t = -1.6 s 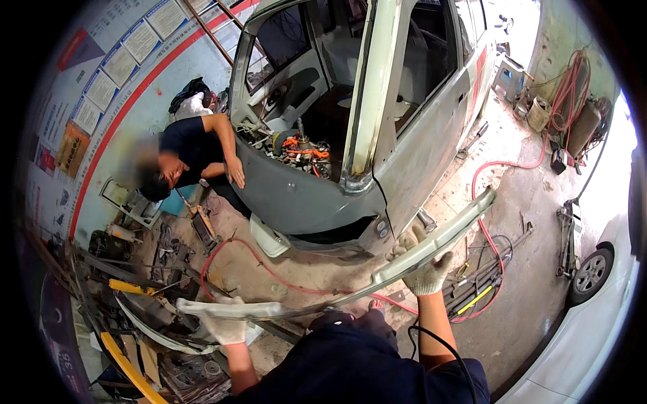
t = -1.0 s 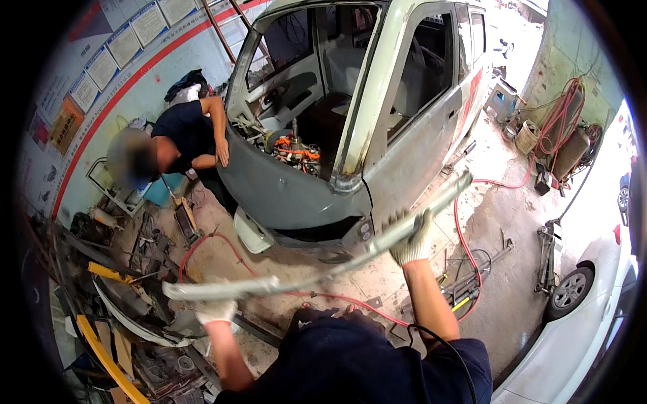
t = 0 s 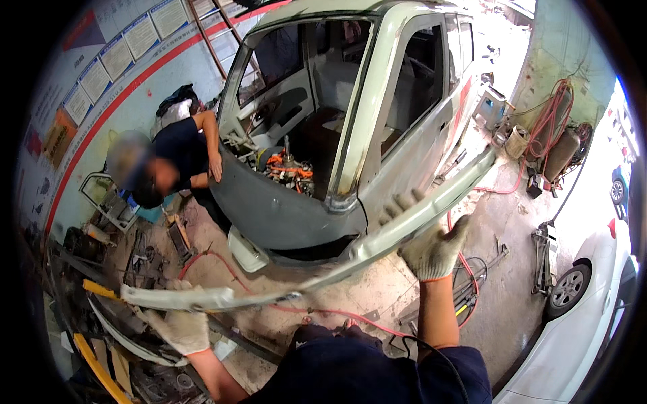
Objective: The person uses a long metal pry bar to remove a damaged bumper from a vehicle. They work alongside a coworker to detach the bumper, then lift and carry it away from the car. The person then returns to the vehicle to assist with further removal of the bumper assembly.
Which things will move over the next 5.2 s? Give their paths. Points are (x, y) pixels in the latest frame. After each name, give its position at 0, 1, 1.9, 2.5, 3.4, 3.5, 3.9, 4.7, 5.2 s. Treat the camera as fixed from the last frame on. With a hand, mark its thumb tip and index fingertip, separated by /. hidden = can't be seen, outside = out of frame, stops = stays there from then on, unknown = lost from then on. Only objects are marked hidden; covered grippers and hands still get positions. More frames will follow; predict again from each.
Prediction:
long curved pale metal strip: (308, 286) (242, 312) (250, 305) (258, 312) (328, 329) (376, 334) (493, 333) (396, 326) (545, 315)
left hand: (154, 311)/(174, 286) (225, 376)/(236, 365) (219, 364)/(221, 355) (222, 360)/(223, 350) (254, 334)/(270, 339) (260, 334)/(271, 339) (288, 349)/(287, 353) (292, 381)/(286, 384) (302, 368)/(302, 374)
right hand: (471, 215)/(410, 195) (356, 81)/(379, 60) (327, 182)/(347, 157) (419, 198)/(370, 179) (411, 255)/(411, 258) (457, 274)/(455, 276) (500, 308)/(506, 301) (517, 275)/(511, 280) (496, 320)/(501, 314)

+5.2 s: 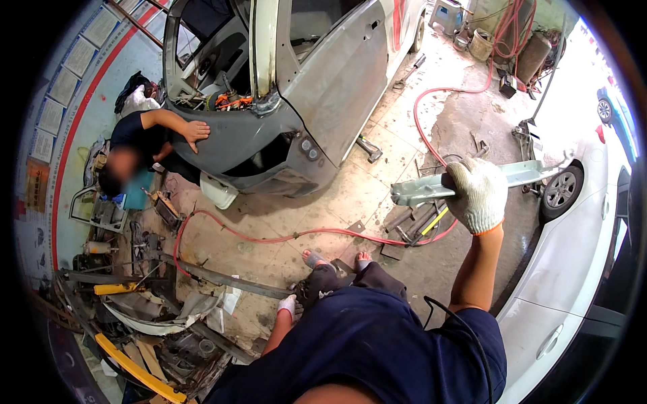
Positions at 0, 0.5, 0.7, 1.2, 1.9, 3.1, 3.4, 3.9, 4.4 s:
long curved pale metal strip: (516, 174) (407, 206) (314, 255) (337, 253) (362, 241) (454, 238) (568, 181) (446, 150) (311, 290)
left hand: (294, 293)/(297, 299) (291, 294)/(300, 298) (273, 309)/(286, 306) (267, 282)/(275, 267) (263, 306)/(269, 297) (277, 278)/(286, 262) (265, 293)/(273, 277) (285, 323)/(290, 309) (243, 336)/(243, 318)
right hand: (453, 183)/(455, 174) (496, 175)/(485, 174) (465, 152)/(459, 161) (448, 126)/(443, 131) (293, 249)/(292, 243) (533, 158)/(528, 152) (503, 163)/(507, 154) (432, 146)/(434, 137) (411, 162)/(402, 170)

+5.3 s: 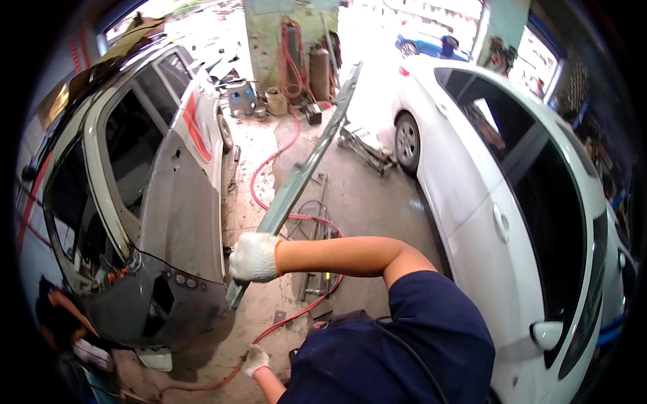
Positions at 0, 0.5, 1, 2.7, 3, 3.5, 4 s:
long curved pale metal strip: (313, 160) (212, 357) (246, 389) (245, 313) (164, 258) (218, 345) (220, 402)
left hand: (241, 368)/(246, 350) outside/(250, 400) outside outside/(254, 395) outside/(251, 402) outside outside
right hand: (251, 273)/(250, 267) (236, 220)/(238, 229) (227, 258)/(233, 265) (216, 178)/(220, 187) (172, 261)/(163, 255) (172, 249)/(180, 260) (191, 248)/(198, 257)

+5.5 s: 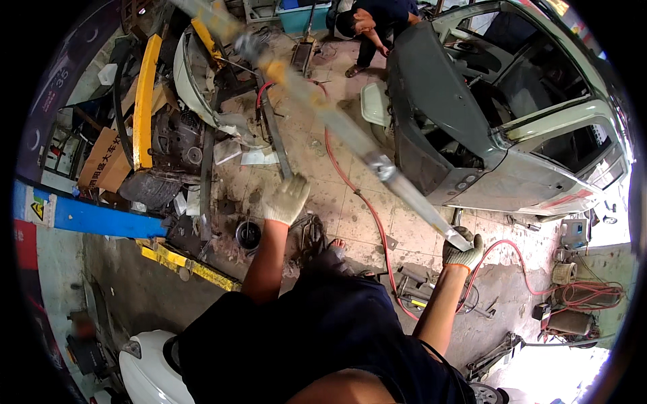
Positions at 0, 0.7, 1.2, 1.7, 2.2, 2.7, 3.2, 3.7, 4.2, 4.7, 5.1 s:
long curved pale metal strip: (329, 113) (516, 319) (477, 271) (412, 147) (509, 335) (480, 314) (350, 194) (411, 262) (526, 305) (348, 196) (333, 184)
left hand: (268, 180)/(294, 174) (313, 214)/(329, 219) (302, 213)/(320, 216) (348, 165)/(375, 171) (372, 220)/(379, 223) (337, 221)/(348, 229) (282, 213)/(309, 208) (304, 199)/(323, 205) (336, 191)/(349, 196) (305, 208)/(306, 216) (280, 170)/(296, 156)
right hand: (479, 236)/(472, 239) (493, 272)/(498, 270) (528, 266)/(525, 267) (459, 265)/(455, 260) (532, 314)/(535, 316) (417, 258)/(421, 250) (459, 235)/(453, 241) (478, 258)/(476, 262) (438, 266)/(440, 260) (467, 219)/(465, 223) (456, 231)/(452, 236)

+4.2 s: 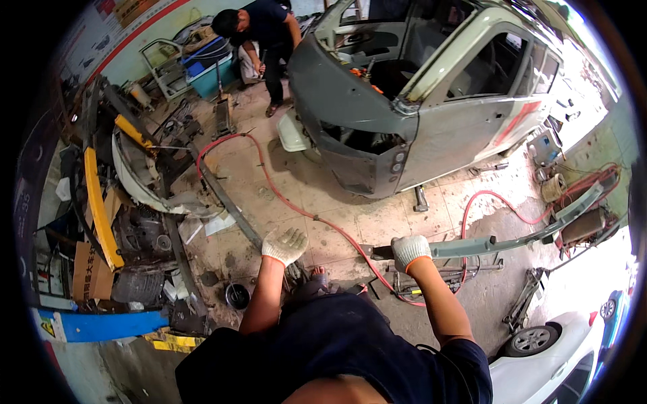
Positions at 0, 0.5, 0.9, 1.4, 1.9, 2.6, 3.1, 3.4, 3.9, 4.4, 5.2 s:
long curved pale metal strip: (511, 243) (288, 229) (272, 224) (421, 250) (292, 212) (486, 267) (487, 242) (313, 193) (409, 266) (454, 333) (422, 253)
left hand: (277, 229)/(291, 228) (258, 255)/(260, 262) (222, 232)/(229, 214) (321, 236)/(347, 239) (283, 210)/(310, 201) (266, 271)/(271, 270) (300, 269)/(314, 270) (302, 271)/(319, 271) (345, 286)/(326, 261) (399, 319)/(400, 310) (381, 270)/(376, 264)
right hand: (399, 253)/(399, 247) (407, 197)/(406, 202) (405, 213)/(402, 219) (522, 211)/(513, 228) (464, 218)/(456, 231) (412, 254)/(415, 246) (474, 236)/(481, 236) (456, 251)/(451, 247) (487, 238)/(490, 240) (350, 319)/(349, 305) (483, 257)/(464, 252)

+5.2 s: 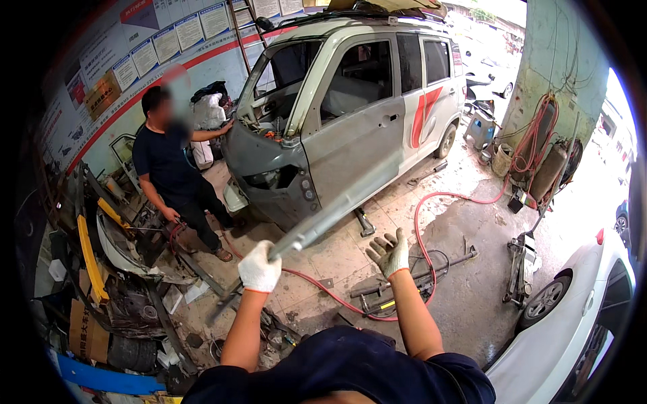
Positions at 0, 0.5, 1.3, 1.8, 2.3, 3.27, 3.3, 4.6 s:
long curved pale metal strip: (308, 232) (292, 257) (297, 254) (266, 273) (295, 225) (262, 260) (262, 259) (289, 167)
left hand: (276, 254)/(269, 249) (277, 247)/(281, 249) (304, 282)/(295, 279) (298, 282)/(296, 275) (311, 247)/(306, 243) (289, 249)/(304, 236) (288, 246)/(301, 232) (282, 250)/(279, 246)
right hand: (397, 229)/(383, 235) (346, 251)/(345, 226) (308, 306)/(302, 297) (283, 308)/(271, 302) (281, 243)/(281, 243) (264, 246)/(250, 257) (263, 246)/(251, 256) (265, 228)/(263, 224)

